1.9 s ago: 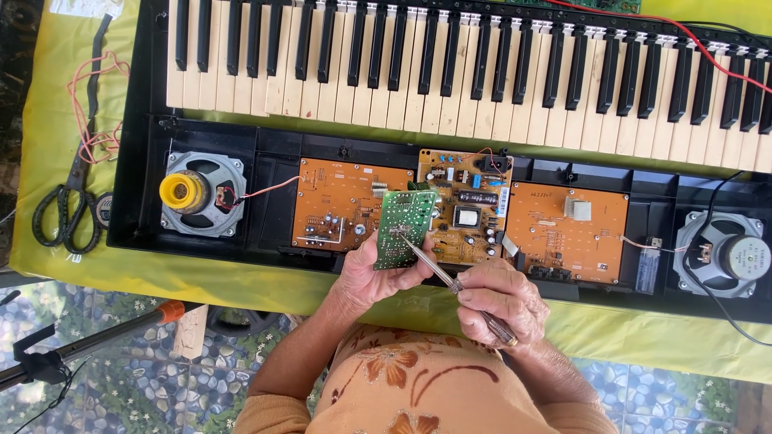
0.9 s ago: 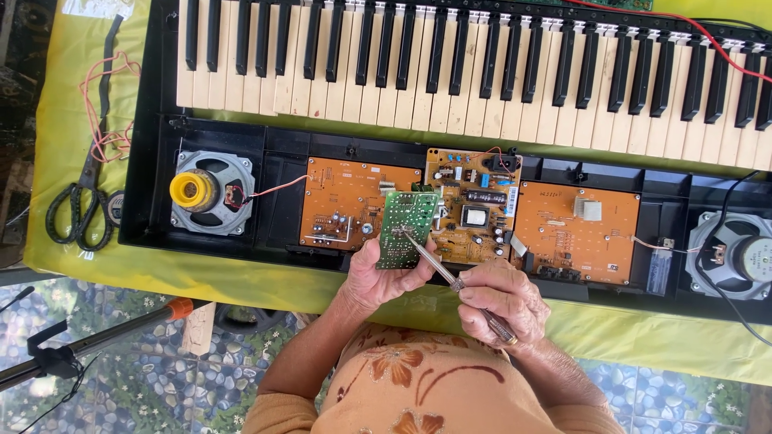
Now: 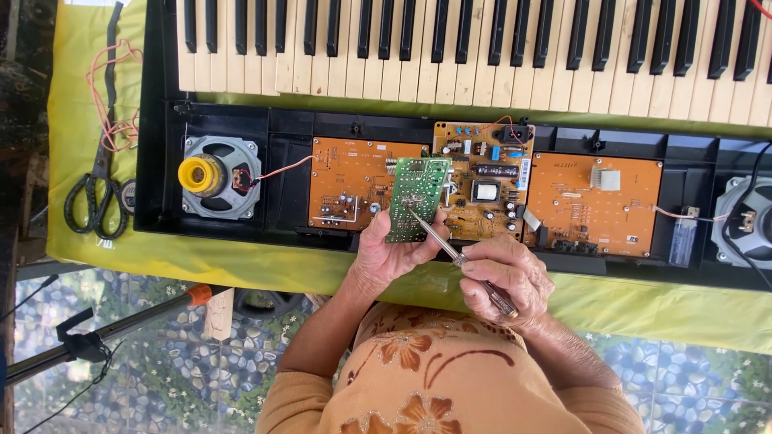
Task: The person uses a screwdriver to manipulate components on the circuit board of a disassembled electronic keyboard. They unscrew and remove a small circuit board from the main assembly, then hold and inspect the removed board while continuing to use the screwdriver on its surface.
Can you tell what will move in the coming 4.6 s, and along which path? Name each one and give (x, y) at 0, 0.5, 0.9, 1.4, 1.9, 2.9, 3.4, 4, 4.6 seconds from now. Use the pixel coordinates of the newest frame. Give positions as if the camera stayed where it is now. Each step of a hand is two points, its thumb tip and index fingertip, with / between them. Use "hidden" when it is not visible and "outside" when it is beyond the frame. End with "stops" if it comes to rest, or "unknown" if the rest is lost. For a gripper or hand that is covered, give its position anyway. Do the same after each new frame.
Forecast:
small green circuit board: (416, 199) (410, 197) (406, 196) (407, 195) (400, 194) (402, 188) (406, 190) stops
right hand: (460, 284)/(463, 266) (459, 279)/(464, 266) (464, 281)/(464, 268) (464, 285)/(462, 274) (465, 288)/(463, 278) (462, 275)/(460, 261) (460, 272)/(459, 259) (460, 266)/(463, 255) (456, 272)/(461, 259)

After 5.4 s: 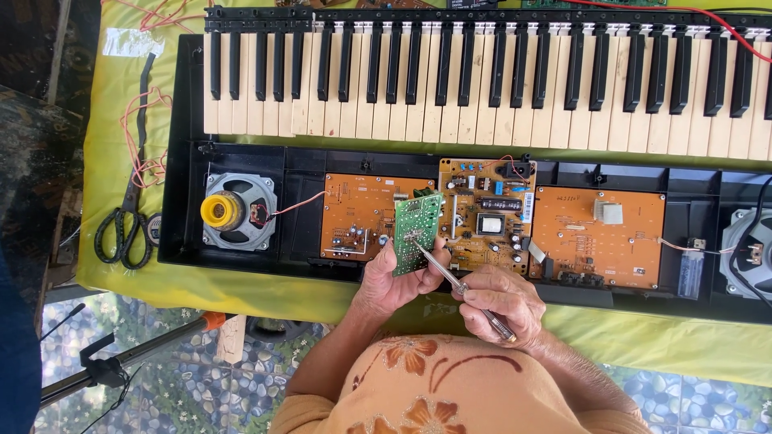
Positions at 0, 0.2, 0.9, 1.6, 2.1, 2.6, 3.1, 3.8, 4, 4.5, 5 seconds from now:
small green circuit board: (417, 231) (419, 233) (420, 229) (421, 226) (418, 223) (408, 221) (408, 222) (415, 222) (416, 224) (402, 222) (404, 223)
clear-handled screwdriver: (462, 288) (462, 290) (456, 299) (455, 295) (455, 292) (457, 295) (451, 304) (448, 300) (449, 302) (466, 301) (464, 301)
left hand: (391, 256)/(441, 241) (389, 255)/(443, 238) (393, 253)/(443, 240) (396, 250)/(444, 237) (395, 244)/(443, 230) (383, 244)/(437, 230) (383, 245)/(437, 230) (388, 245)/(442, 231) (388, 246)/(442, 234) (378, 244)/(433, 228) (380, 246)/(435, 230)
right hand: (460, 309)/(464, 297) (461, 313)/(466, 299) (459, 318)/(459, 305) (456, 310)/(457, 302) (455, 306)/(458, 297) (460, 311)/(461, 302) (454, 322)/(450, 310) (450, 319)/(446, 309) (452, 322)/(448, 311) (471, 323)/(467, 310) (467, 322)/(462, 309)

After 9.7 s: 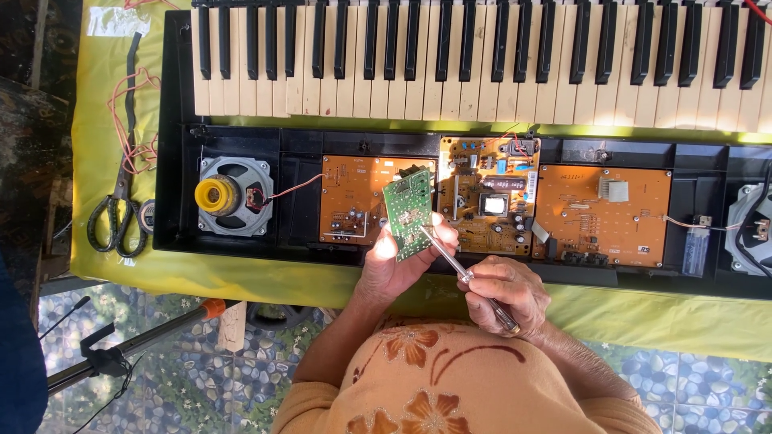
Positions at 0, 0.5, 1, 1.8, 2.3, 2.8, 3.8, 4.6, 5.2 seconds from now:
clear-handled screwdriver: (467, 277) (469, 279) (467, 281) (465, 281) (464, 279) (462, 282) (462, 288) stops
right hand: (469, 299)/(471, 287) (470, 298)/(472, 286) (470, 301)/(471, 290) (469, 303)/(469, 291) (468, 300)/(469, 287) (463, 303)/(465, 290) (464, 309)/(464, 295) (461, 311)/(459, 298) (456, 310)/(458, 295)

